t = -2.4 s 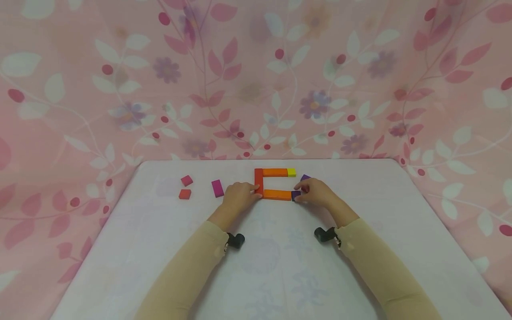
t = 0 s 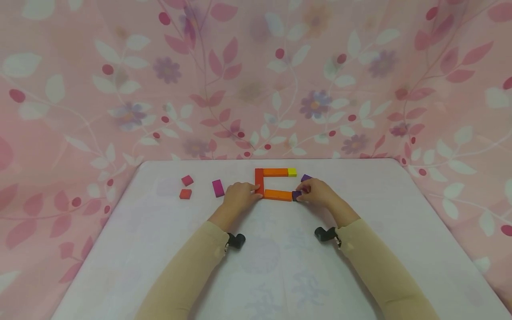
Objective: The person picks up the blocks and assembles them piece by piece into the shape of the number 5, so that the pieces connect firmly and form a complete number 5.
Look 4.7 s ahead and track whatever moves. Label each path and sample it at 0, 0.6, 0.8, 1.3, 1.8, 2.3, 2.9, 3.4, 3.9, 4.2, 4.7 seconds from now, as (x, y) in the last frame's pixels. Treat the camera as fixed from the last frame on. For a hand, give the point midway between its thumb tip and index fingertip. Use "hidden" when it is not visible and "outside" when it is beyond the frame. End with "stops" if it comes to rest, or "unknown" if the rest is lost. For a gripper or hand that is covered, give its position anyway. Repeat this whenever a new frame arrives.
magenta rectangular block: hidden hidden hidden (308, 188) (310, 189) (312, 191) (314, 202) (310, 209) (309, 209) (309, 210) (304, 211)
right hand: (295, 196) (296, 197) (296, 196) (307, 193) (316, 193) (319, 198) (320, 211) (316, 218) (308, 212) (308, 213) (303, 214)

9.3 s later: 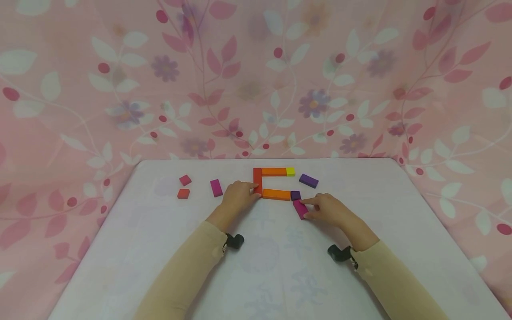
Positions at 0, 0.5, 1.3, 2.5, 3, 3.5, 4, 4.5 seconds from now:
magenta rectangular block: (216, 188) (216, 188) (216, 188) (217, 188) (217, 188) (221, 196) (230, 205) (240, 218)
purple rectangular block: (309, 180) (309, 180) (309, 180) (309, 180) (309, 181) (311, 187) (314, 191) (311, 202)
left hand: (257, 192) (256, 193) (225, 189) (212, 189) (213, 191) (218, 198) (227, 208) (237, 221)
right hand: (302, 211) (302, 210) (310, 198) (311, 183) (311, 185) (314, 191) (317, 195) (313, 206)

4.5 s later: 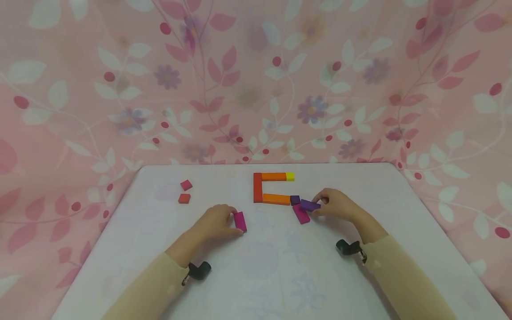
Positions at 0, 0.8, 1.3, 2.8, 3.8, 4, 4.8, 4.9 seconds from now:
magenta rectangular block: (240, 221) (257, 233) (261, 234) (265, 236) (275, 243) stops
purple rectangular block: (310, 205) (300, 226) (298, 232) stops
left hand: (237, 225) (255, 237) (259, 238) (262, 234) (269, 246) stops
right hand: (312, 210) (303, 228) (300, 234) (297, 232) (298, 229) (300, 226) (299, 237) (299, 237)

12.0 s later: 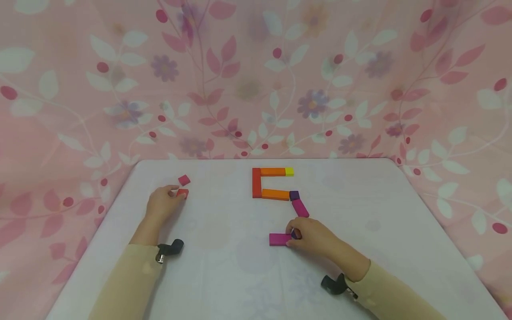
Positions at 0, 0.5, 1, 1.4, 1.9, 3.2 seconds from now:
small red-orange square block: (182, 193) (186, 194) (201, 200) (213, 206) (216, 209) (250, 229)
left hand: (178, 191) (182, 194) (198, 201) (210, 206) (215, 209) (250, 231)

